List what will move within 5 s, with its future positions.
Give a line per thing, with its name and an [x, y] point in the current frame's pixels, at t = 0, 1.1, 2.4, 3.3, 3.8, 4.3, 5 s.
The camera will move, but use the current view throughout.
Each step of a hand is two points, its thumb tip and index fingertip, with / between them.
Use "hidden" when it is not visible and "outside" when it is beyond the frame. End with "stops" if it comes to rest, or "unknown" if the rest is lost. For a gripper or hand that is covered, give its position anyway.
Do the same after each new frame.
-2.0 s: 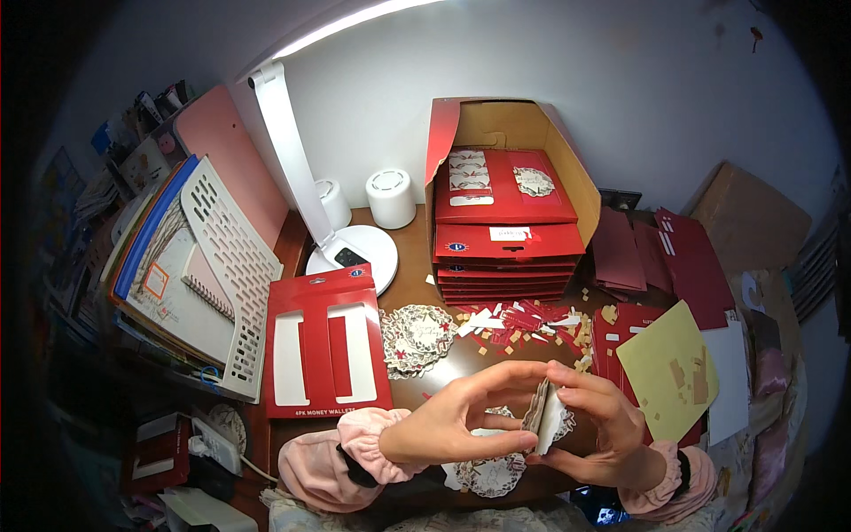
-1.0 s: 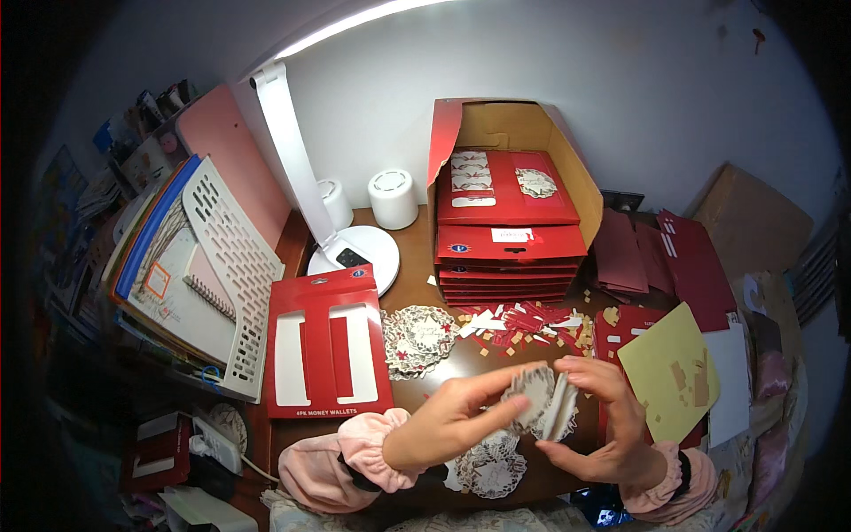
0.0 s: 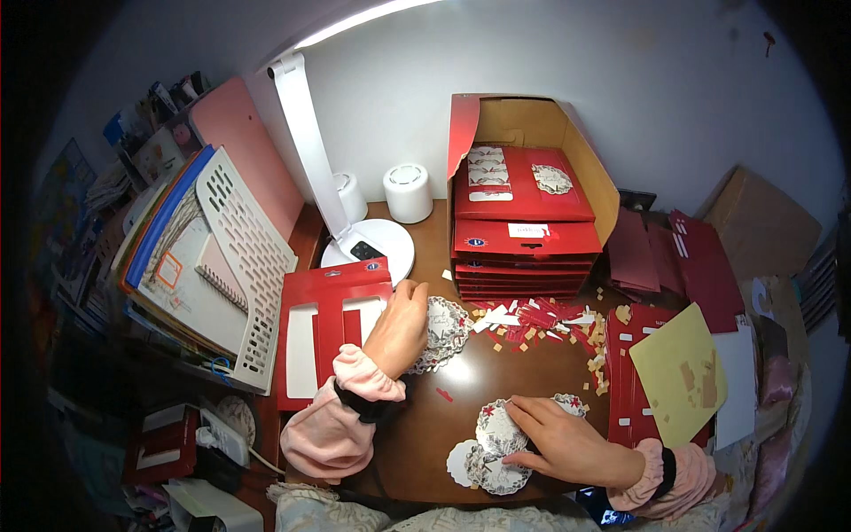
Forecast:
stack of white scalloped paper cutouts: [509, 424] [508, 419] [553, 396] [554, 424] [557, 422] [558, 424] [557, 405]
floral lace paper cutout: [499, 427] [500, 419] [540, 396] [548, 426] [553, 424] [552, 425] [547, 408]
left hand: [420, 316]/[424, 285] [484, 369]/[493, 339] [531, 408]/[538, 382] [535, 432]/[562, 372] [539, 437]/[561, 376] [532, 441]/[559, 375] [541, 433]/[555, 371]
right hand: [505, 461]/[509, 407] [501, 447]/[517, 404] [544, 430]/[557, 359] [541, 462]/[555, 396] [536, 463]/[557, 395] [537, 466]/[552, 404] [535, 450]/[555, 382]

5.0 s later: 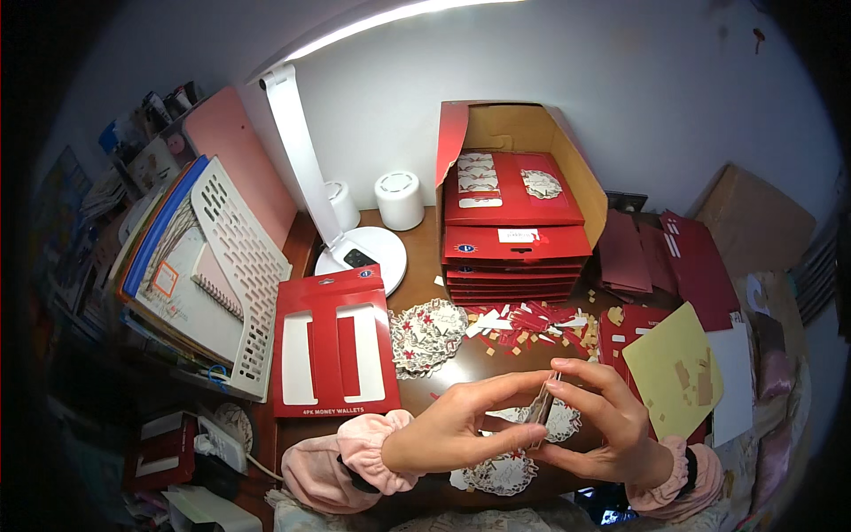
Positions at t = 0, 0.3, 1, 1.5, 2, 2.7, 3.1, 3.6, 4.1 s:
stack of white scalloped paper cutouts: [549, 407] [544, 402] [507, 415] [525, 397] [545, 397] [547, 405] [553, 409] [545, 410] [576, 405]
floral lace paper cutout: [539, 411] [528, 402] [447, 326] [430, 328] stops
floral lace paper cutout: hidden hidden [497, 416] [513, 399] [531, 401] [541, 409] [543, 406] [540, 411] [528, 402]
left hand: [534, 436]/[548, 374] [538, 424]/[543, 377] [437, 325]/[437, 296] [486, 362]/[484, 336] [519, 402]/[529, 373] [531, 434]/[548, 361] [531, 439]/[550, 371] [535, 439]/[550, 368] [508, 416]/[535, 360]
right hand: [529, 452]/[546, 385] [525, 444]/[544, 373] [497, 444]/[508, 394] [522, 425]/[529, 371] [537, 433]/[553, 362] [533, 455]/[543, 381] [541, 460]/[557, 377] [535, 457]/[543, 385] [557, 461]/[576, 369]

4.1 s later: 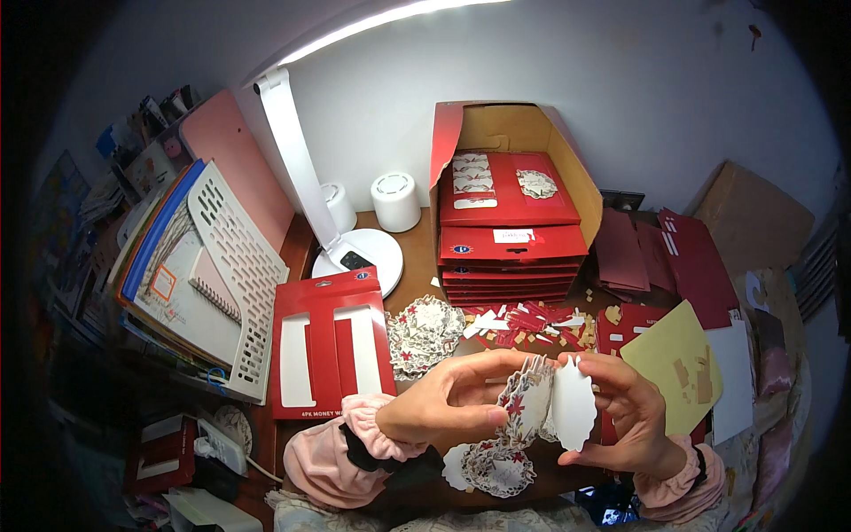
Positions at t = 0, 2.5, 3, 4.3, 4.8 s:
stack of white scalloped paper cutouts: [573, 404] [545, 406] [555, 409] [583, 397] [521, 420]
floral lace paper cutout: [525, 402] [428, 330] [428, 330] [428, 330] hidden
floral lace paper cutout: hidden [537, 409] [545, 410] [536, 396] [428, 333]
left hand: [505, 416]/[533, 360] [530, 428]/[541, 377] [524, 433]/[545, 371] [504, 414]/[529, 364] [411, 318]/[414, 284]
right hand: [555, 461]/[573, 368] [533, 442]/[547, 367] [543, 452]/[553, 367] [563, 454]/[579, 349] [512, 467]/[507, 408]

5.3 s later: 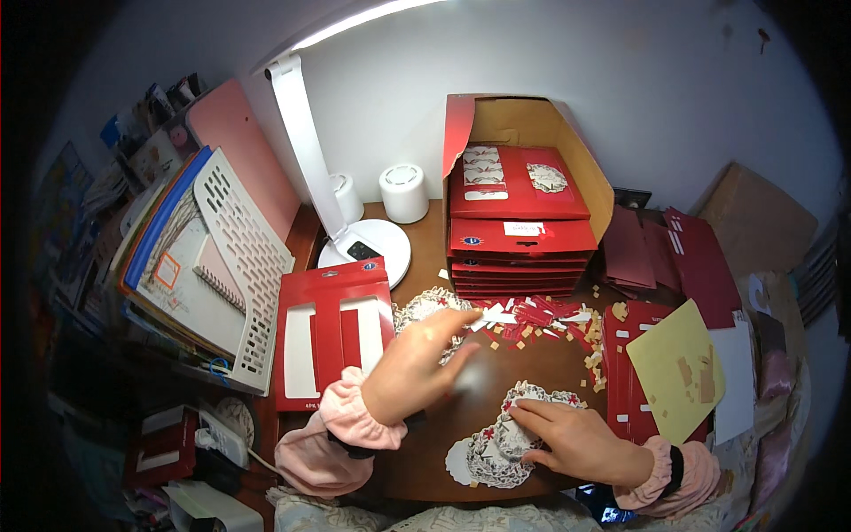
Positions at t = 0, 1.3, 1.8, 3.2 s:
stack of white scalloped paper cutouts: [516, 434] [552, 400] [562, 405] [559, 413]
floral lace paper cutout: [503, 447] [547, 404] [549, 404] [549, 412]
left hand: [471, 347]/[476, 314] [536, 434]/[550, 347] [532, 440]/[548, 354] [536, 450]/[546, 357]
right hand: [522, 460]/[512, 413] [542, 443]/[554, 366] [546, 455]/[566, 360] [543, 457]/[553, 372]

